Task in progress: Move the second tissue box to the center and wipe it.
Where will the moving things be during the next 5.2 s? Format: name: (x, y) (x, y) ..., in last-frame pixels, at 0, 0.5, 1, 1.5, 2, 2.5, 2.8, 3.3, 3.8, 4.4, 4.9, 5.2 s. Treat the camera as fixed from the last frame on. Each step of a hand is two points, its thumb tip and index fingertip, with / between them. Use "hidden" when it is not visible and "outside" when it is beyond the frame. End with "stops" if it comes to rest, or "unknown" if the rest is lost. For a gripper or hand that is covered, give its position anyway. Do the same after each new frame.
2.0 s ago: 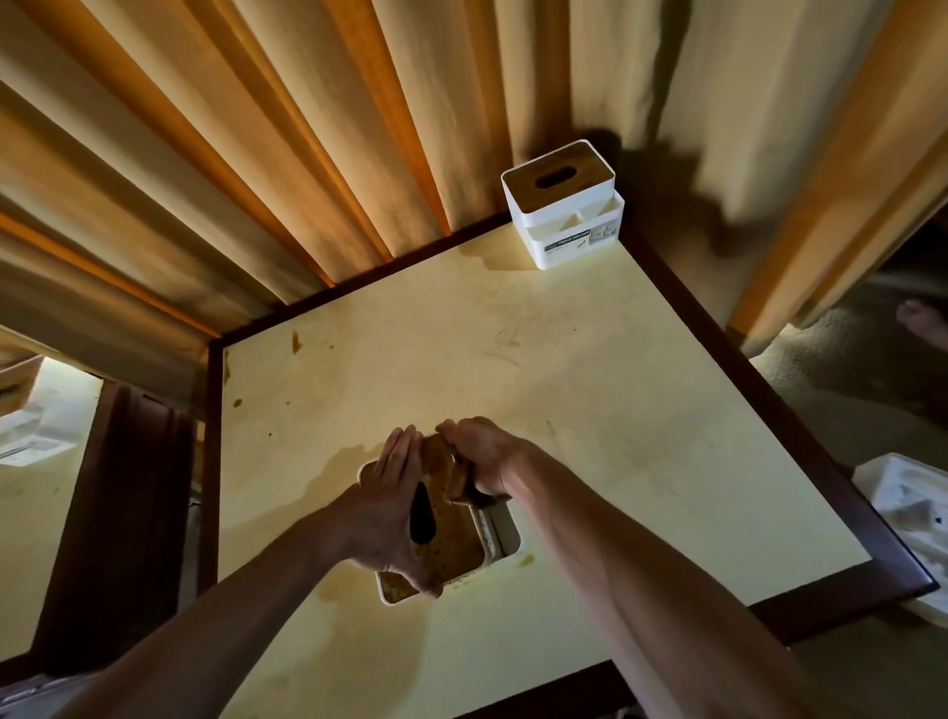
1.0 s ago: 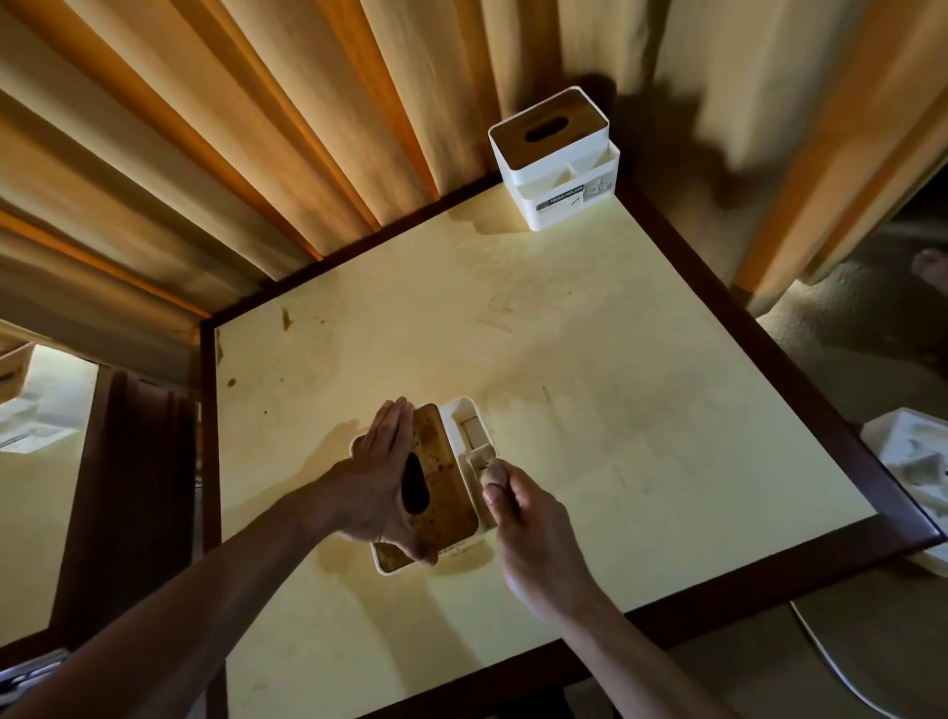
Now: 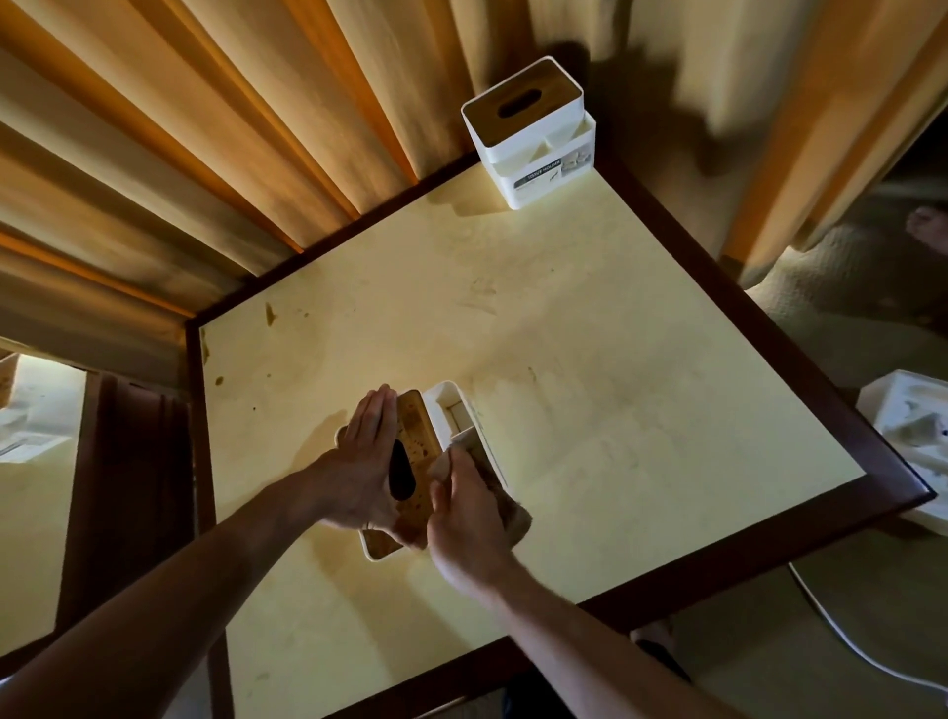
white tissue box with wooden lid: (419, 470) (421, 469) (422, 470) (421, 471) (423, 473) (402, 482) stops
brown cleaning cloth: (496, 501) (495, 501) (493, 495) (497, 516) (557, 496) (520, 482) (516, 483) (506, 526) (469, 481) (462, 473) (492, 486) (473, 445)
left hand: (430, 554)/(389, 386) (427, 556)/(391, 384) (429, 555)/(389, 386) (429, 550)/(392, 386) (429, 552)/(391, 388) (450, 507)/(325, 435) (463, 462)/(321, 474) (452, 555)/(390, 414) (436, 544)/(395, 414) stops
right hand: (437, 478)/(422, 477) (453, 460)/(429, 475) (446, 466)/(428, 474) (483, 496)/(460, 493) (556, 465)/(554, 476) (516, 460)/(506, 472) (511, 457)/(504, 475) (492, 481)/(469, 493) (440, 420)/(436, 433) (443, 470)/(448, 425) (457, 444)/(448, 440) (440, 400)/(446, 384)

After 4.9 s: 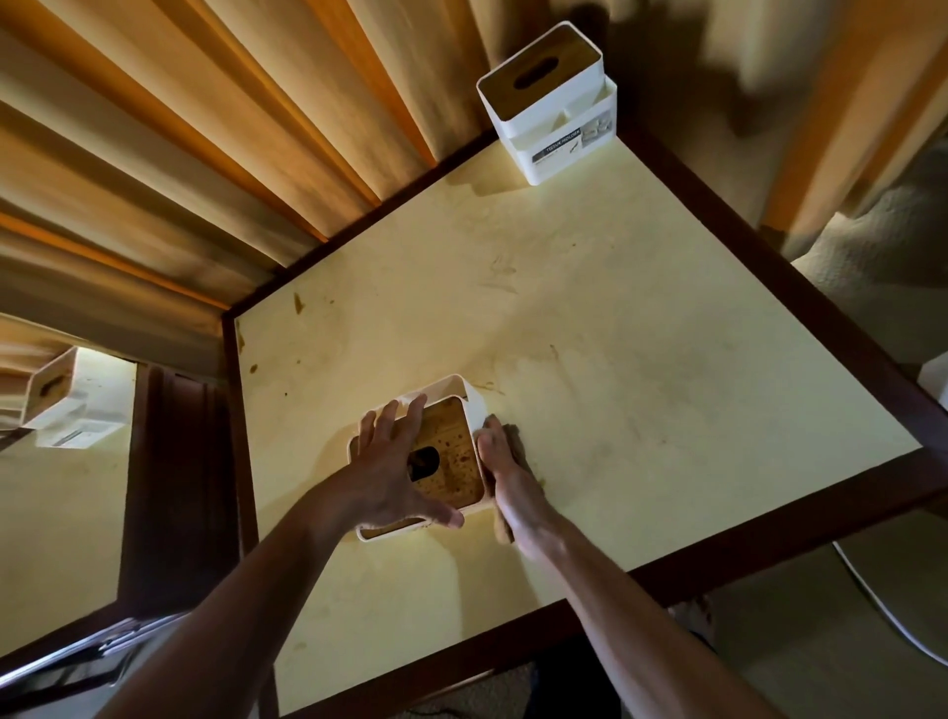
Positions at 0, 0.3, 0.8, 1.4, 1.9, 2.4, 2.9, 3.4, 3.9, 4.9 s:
brown cleaning cloth: (514, 463) (494, 422) (484, 439) (506, 441) (478, 414) (510, 481) (506, 470) (522, 448) (521, 440) (506, 479)
left hand: (460, 520)/(417, 391) (462, 519)/(418, 392) (461, 520)/(420, 391) (463, 518)/(420, 394) (463, 520)/(420, 394) (463, 521)/(421, 394) (451, 523)/(411, 388) (450, 482)/(381, 418) (452, 420)/(351, 423) (442, 539)/(404, 379)
right hand: (478, 421)/(470, 418) (459, 377)/(467, 363) (457, 454)/(469, 408) (467, 404)/(462, 412) (460, 398)/(459, 366) (489, 453)/(489, 421) (508, 424)/(489, 422) (522, 405)/(510, 420) (520, 399)/(510, 417) (457, 432)/(474, 414)

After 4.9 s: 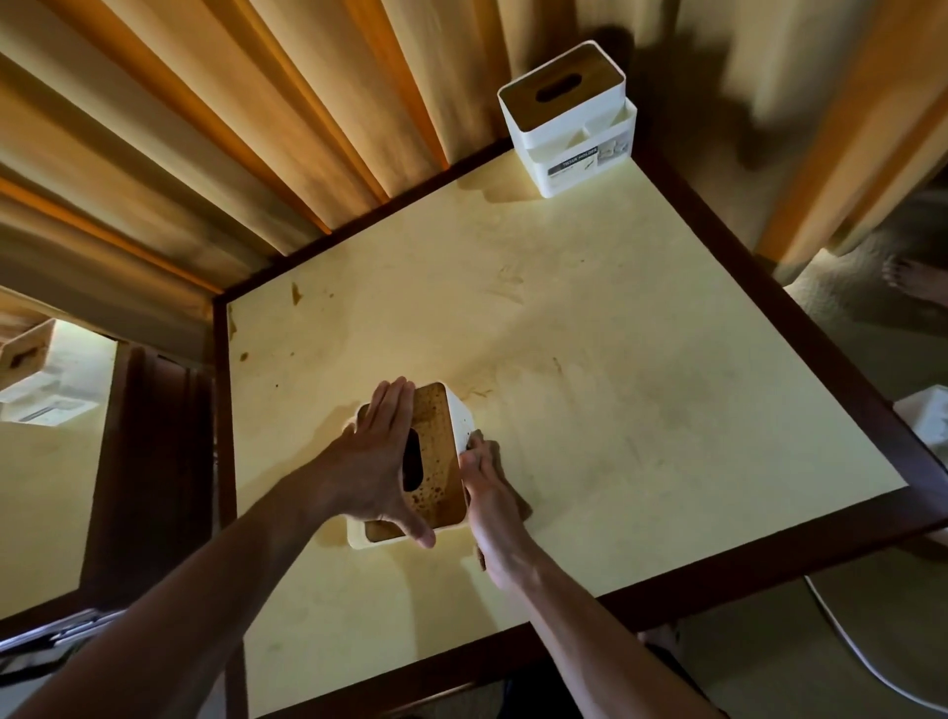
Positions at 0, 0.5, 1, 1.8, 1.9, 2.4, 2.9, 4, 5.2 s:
brown cleaning cloth: (505, 489) (495, 433) (484, 461) (489, 437) (481, 432) (473, 466) (498, 488) (469, 461) (493, 446)
left hand: (438, 547)/(408, 381) (441, 542)/(410, 379) (444, 541)/(409, 379) (445, 539)/(413, 380) (445, 540)/(412, 381) (445, 544)/(409, 379) (444, 542)/(411, 381) (446, 545)/(411, 382) (417, 540)/(380, 380)
right hand: (461, 440)/(475, 421) (441, 389)/(452, 368) (455, 477)/(460, 431) (448, 386)/(455, 371) (445, 387)/(447, 365) (446, 476)/(459, 430) (471, 448)/(465, 447) (455, 471)/(452, 431) (484, 407)/(467, 414)

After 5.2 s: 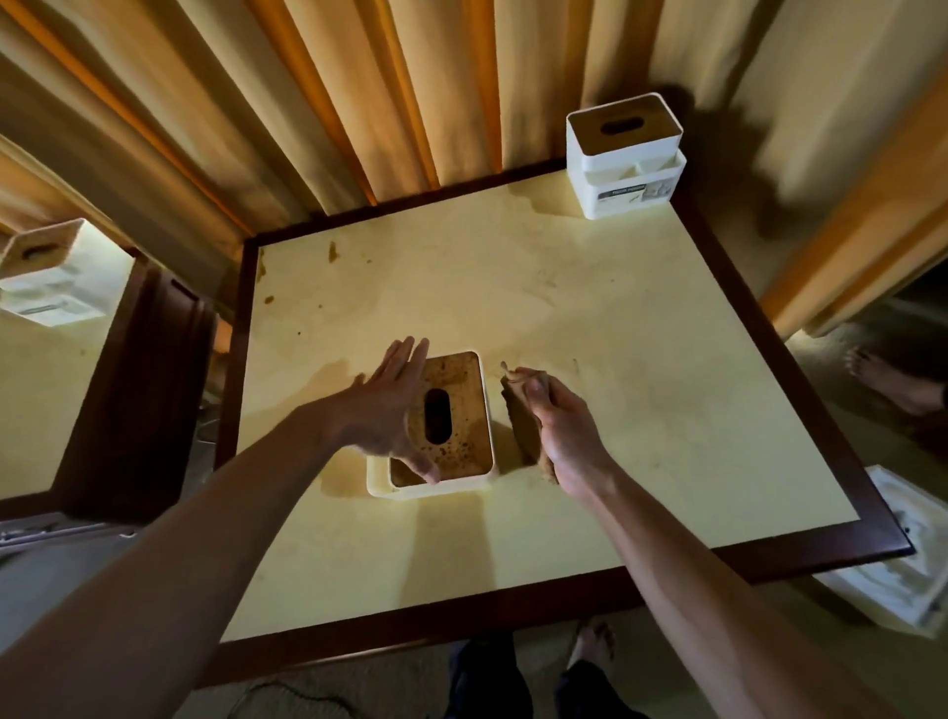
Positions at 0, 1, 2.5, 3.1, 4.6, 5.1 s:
white tissue box with wooden lid: (432, 424) (425, 426) (426, 424) (426, 422) (412, 417) (421, 425)
brown cleaning cloth: (523, 415) (473, 362) (470, 368) (478, 431) (512, 363) (478, 352)
left hand: (440, 485)/(425, 339) (426, 493)/(412, 354) (427, 492)/(411, 354) (429, 490)/(412, 351) (476, 424)/(347, 394) (449, 410)/(347, 377)
right hand: (523, 380)/(505, 383) (467, 408)/(441, 365) (463, 409)/(441, 371) (478, 485)/(447, 436) (522, 367)/(509, 357) (492, 351)/(476, 341)

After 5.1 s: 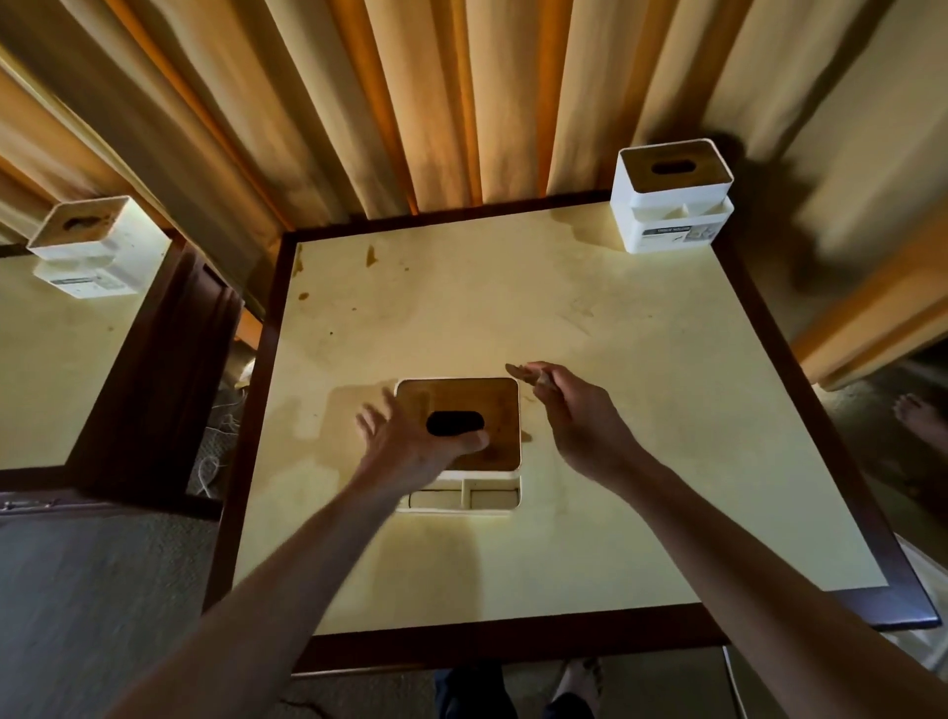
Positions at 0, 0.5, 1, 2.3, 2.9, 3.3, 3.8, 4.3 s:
white tissue box with wooden lid: (458, 442) (455, 443) (455, 446) (457, 441) (464, 417) (454, 423) stops
brown cleaning cloth: (527, 377) (513, 390) (513, 454) (514, 389) (570, 395) (544, 398) (503, 352) (497, 374)
left hand: (491, 431)/(386, 385) (440, 480)/(436, 366) (438, 478)/(439, 365) (440, 479)/(441, 366) (477, 449)/(407, 390) (498, 436)/(390, 423) (444, 494)/(419, 362) (418, 492)/(427, 352)
right hand: (542, 378)/(525, 365) (502, 436)/(483, 389) (509, 501)/(475, 448) (509, 435)/(483, 387) (571, 367)/(560, 355) (547, 374)/(538, 356) (514, 355)/(504, 331) (480, 404)/(456, 366)

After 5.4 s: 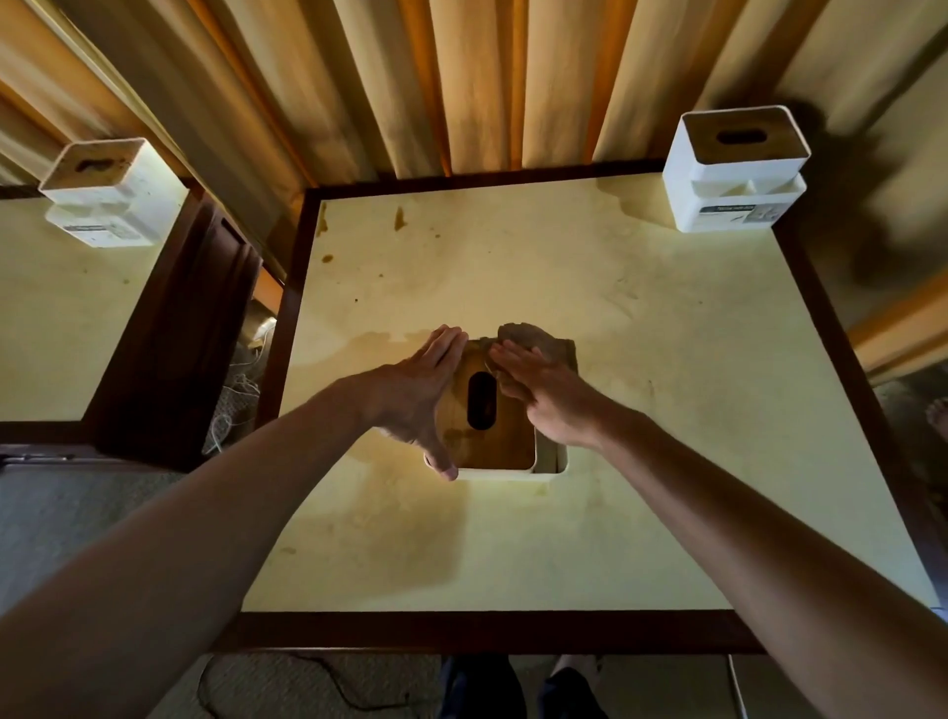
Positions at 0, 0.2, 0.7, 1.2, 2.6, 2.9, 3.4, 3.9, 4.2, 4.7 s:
brown cleaning cloth: (535, 353) (540, 395) (534, 445) (531, 447) (686, 446) (669, 461) (651, 452) (621, 427) (600, 429) (563, 442)
left hand: (453, 478)/(464, 330) (454, 478)/(461, 328) (456, 480)/(463, 329) (454, 477)/(462, 329) (562, 453)/(540, 370) (579, 474)/(553, 450) (565, 457)/(551, 450) (507, 442)/(490, 421) (474, 451)/(493, 431) (456, 413)/(413, 382)
right hand: (519, 382)/(494, 339) (524, 438)/(493, 385) (507, 490)/(474, 436) (499, 495)/(465, 435) (701, 425)/(680, 408) (672, 451)/(666, 436) (654, 455)/(648, 438) (635, 434)/(612, 413) (615, 432)/(590, 416) (576, 437)/(548, 426)

